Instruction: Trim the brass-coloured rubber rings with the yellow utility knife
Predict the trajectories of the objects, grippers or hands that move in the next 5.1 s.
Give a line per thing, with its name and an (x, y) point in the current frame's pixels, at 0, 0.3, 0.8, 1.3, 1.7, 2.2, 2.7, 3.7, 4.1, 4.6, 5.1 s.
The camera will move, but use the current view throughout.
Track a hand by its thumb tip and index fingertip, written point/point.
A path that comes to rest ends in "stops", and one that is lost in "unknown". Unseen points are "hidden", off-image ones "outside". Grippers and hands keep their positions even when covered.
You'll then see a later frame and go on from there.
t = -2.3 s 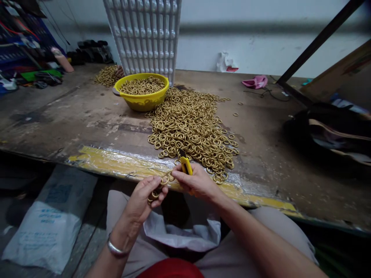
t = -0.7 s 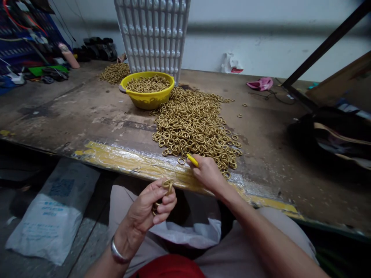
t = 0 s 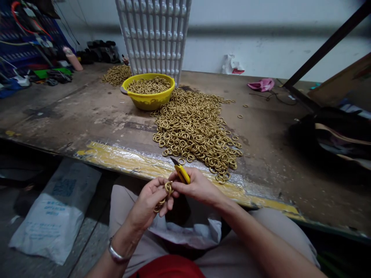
yellow utility knife: (182, 172) (183, 175) (174, 184) (184, 163) (181, 160) (184, 167) (172, 180) (187, 154) (191, 160) (184, 168) (174, 180)
handful of brass-coloured rings: (162, 201) (162, 199) (156, 195) (157, 196) (155, 194) (160, 196) (156, 201) hidden hidden hidden hidden
handful of brass-coloured rings: hidden hidden hidden hidden hidden hidden hidden hidden (176, 173) (168, 178) (163, 178)
left hand: (171, 185)/(170, 188) (167, 183)/(169, 188) (166, 184)/(164, 187) (172, 198)/(165, 206) (160, 179)/(165, 182) (168, 180)/(170, 178) (162, 179)/(163, 182) (185, 206)/(184, 202) (170, 191)/(171, 190) (168, 182)/(169, 184) (164, 182)/(163, 190)
right hand: (171, 186)/(170, 186) (172, 184)/(172, 186) (180, 185)/(179, 185) (191, 168)/(187, 168) (182, 165)/(183, 167) (172, 170)/(174, 175) (178, 182)/(177, 182) (194, 159)/(192, 159) (178, 169)/(181, 174) (173, 177)/(175, 182) (180, 181)/(177, 180)

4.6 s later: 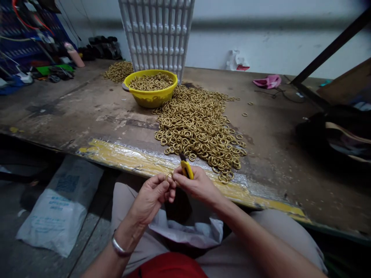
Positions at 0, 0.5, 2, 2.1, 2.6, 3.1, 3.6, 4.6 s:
yellow utility knife: (186, 168) (176, 179) hidden (191, 168) (179, 180) (176, 180) (188, 157) (185, 169)
handful of brass-coloured rings: (170, 177) (165, 177) (178, 186) (176, 185) (165, 179) (164, 178) (177, 194) (170, 184)
left hand: (170, 182)/(170, 183) (166, 181)/(164, 189) (176, 188)/(182, 193) (175, 185)/(179, 190) (167, 179)/(167, 184) (168, 180)/(167, 186) (178, 197)/(173, 205) (173, 180)/(171, 182)
right hand: (175, 177)/(177, 182) (182, 180)/(179, 179) unknown

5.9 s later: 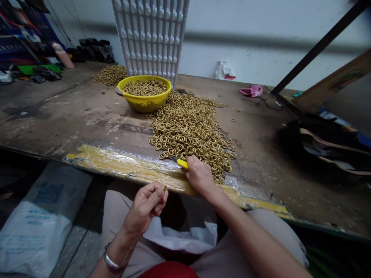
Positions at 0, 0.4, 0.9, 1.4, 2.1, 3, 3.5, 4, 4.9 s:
yellow utility knife: (182, 164) (186, 164) (182, 174) (169, 185) (191, 151) (193, 161) (186, 168) (187, 170) (171, 181)
handful of brass-coloured rings: (163, 191) (157, 205) (161, 201) (155, 190) (168, 196) (162, 199) (161, 198) (158, 188) (156, 184)
left hand: (163, 190)/(161, 200) (164, 187)/(166, 194) (168, 187)/(167, 192) (161, 183)/(161, 186) (169, 193)/(171, 193) (170, 185)/(171, 182) (169, 182)/(169, 182) (171, 185)/(168, 183) (165, 184)/(164, 191)
right hand: (191, 165)/(188, 164) (185, 170)/(186, 172) (174, 185)/(178, 190) (177, 186)/(175, 185) (197, 156)/(196, 155) (186, 165)/(186, 170) (174, 177)/(175, 183) (174, 177)/(179, 181) (184, 176)/(181, 178)

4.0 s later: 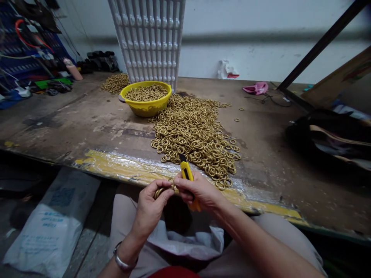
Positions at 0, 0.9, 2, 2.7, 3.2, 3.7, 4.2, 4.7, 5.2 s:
yellow utility knife: (187, 173) (173, 184) (185, 169) (173, 186) (185, 163) (189, 157) (184, 169) (173, 186) (187, 165)
handful of brass-coloured rings: (159, 192) (157, 188) (165, 195) (155, 192) (161, 208) (163, 206) (165, 195) (157, 205) (155, 204)
left hand: (172, 189)/(169, 187) (166, 188)/(165, 195) (167, 182)/(171, 183) (166, 187)/(165, 191) (165, 214)/(161, 227) (169, 187)/(172, 192) (173, 188)/(173, 188) (166, 184)/(166, 188) (165, 196)/(162, 201)
right hand: (174, 180)/(179, 184) (186, 180)/(183, 181) (172, 177)/(175, 183) (178, 187)/(177, 186) (192, 168)/(188, 166) (180, 164)/(184, 171) (174, 175)/(181, 185) (181, 187)/(180, 188) (195, 170)/(192, 171)

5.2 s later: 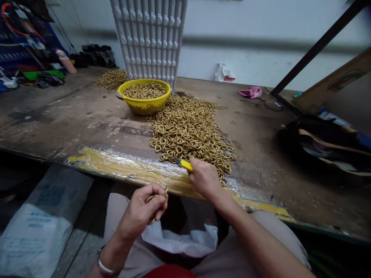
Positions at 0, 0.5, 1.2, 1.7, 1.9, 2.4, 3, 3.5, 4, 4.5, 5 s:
yellow utility knife: (185, 164) (179, 162) (189, 166) (186, 172) (189, 169) (183, 174) (171, 184) (172, 186) (179, 177) (184, 172) (171, 188)
handful of brass-coloured rings: (154, 202) (158, 218) (157, 190) (165, 188) (162, 192) (156, 190) (154, 191) (153, 191) (154, 197) (149, 198) (151, 210)
left hand: (165, 195)/(161, 200) (170, 198)/(169, 202) (171, 185)/(168, 177) (171, 188)/(176, 178) (171, 190)/(172, 180) (171, 184)/(169, 185) (164, 184)/(163, 187) (163, 186)/(162, 193) (167, 197)/(162, 204) (164, 191)/(161, 187) (163, 189)/(160, 190)
right hand: (193, 170)/(190, 170) (187, 163)/(185, 164) (178, 172)/(185, 176) (177, 179)/(185, 181) (178, 173)/(184, 176) (172, 179)/(180, 189) (181, 186)/(178, 186) (180, 183)/(178, 184) (166, 188)/(169, 193) (169, 184)/(172, 188) (176, 188)/(173, 190)

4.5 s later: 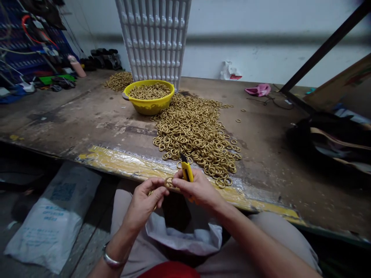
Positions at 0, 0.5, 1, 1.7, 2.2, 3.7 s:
yellow utility knife: (187, 170) (174, 186) (173, 187) (251, 133) (223, 140) (225, 138)
large pile of brass-coloured rings: (194, 134) (194, 134) (194, 134) (194, 134) (192, 129) (195, 144)
handful of brass-coloured rings: (152, 194) (155, 205) (153, 193) hidden hidden hidden
left hand: (167, 187)/(164, 184) (166, 185)/(163, 187) (165, 189)/(161, 196) (213, 207)/(223, 202) (219, 174)/(224, 173) (186, 136)/(187, 128)
right hand: (172, 181)/(175, 185) (179, 185)/(176, 187) (186, 180)/(182, 181) (245, 140)/(241, 138) (224, 146)/(224, 147) (231, 144)/(224, 138)

